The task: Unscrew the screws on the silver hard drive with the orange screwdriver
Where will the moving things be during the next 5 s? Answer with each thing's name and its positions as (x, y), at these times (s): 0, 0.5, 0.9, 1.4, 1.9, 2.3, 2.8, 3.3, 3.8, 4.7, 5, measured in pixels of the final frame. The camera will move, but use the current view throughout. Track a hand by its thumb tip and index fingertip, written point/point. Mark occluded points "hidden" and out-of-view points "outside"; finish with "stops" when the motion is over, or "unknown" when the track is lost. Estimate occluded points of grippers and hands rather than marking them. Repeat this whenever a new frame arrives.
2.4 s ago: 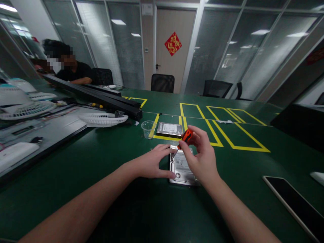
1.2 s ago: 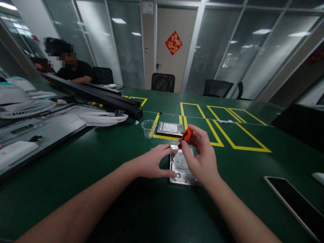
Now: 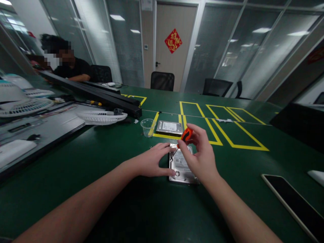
right hand: (181, 142)/(186, 126) (178, 142)/(179, 126) (181, 143)/(189, 128) (180, 141)/(184, 125) (184, 141)/(191, 125) (183, 142)/(190, 126) stops

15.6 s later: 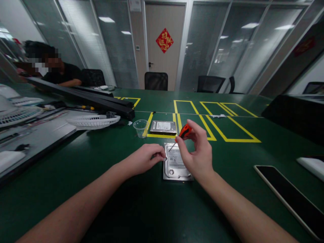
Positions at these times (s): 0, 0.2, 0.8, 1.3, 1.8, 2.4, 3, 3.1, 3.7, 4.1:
orange and black screwdriver: (183, 133) (183, 133) (183, 133) (183, 133) (183, 133) (181, 134) (176, 138) (175, 138) stops
left hand: (164, 159)/(165, 160) (165, 159)/(166, 161) (166, 159)/(166, 159) (166, 159)/(166, 160) (169, 158)/(165, 159) (168, 157)/(165, 159) (167, 155)/(165, 157) (167, 155)/(164, 157) (166, 155)/(167, 154) (163, 164)/(166, 159)
right hand: (179, 139)/(186, 120) (179, 139)/(187, 120) (179, 140)/(185, 121) (179, 140)/(186, 120) (179, 140)/(186, 121) (177, 142)/(184, 122) (173, 145)/(177, 126) (173, 145)/(177, 126) (170, 145)/(174, 125) (169, 145)/(175, 124)

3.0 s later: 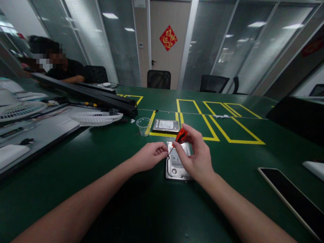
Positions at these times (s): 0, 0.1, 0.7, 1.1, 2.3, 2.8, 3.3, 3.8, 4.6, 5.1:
left hand: (169, 154)/(167, 156) (169, 154)/(166, 156) (168, 154)/(169, 153) (165, 163)/(168, 158) stops

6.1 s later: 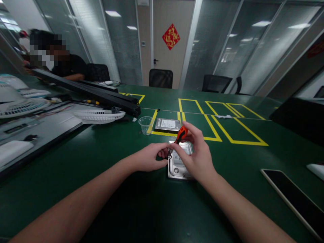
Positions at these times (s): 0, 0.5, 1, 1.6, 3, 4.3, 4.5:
left hand: (168, 163)/(171, 157) (168, 162)/(170, 157) (168, 162)/(170, 158) (170, 162)/(175, 148) (174, 172)/(178, 149) stops

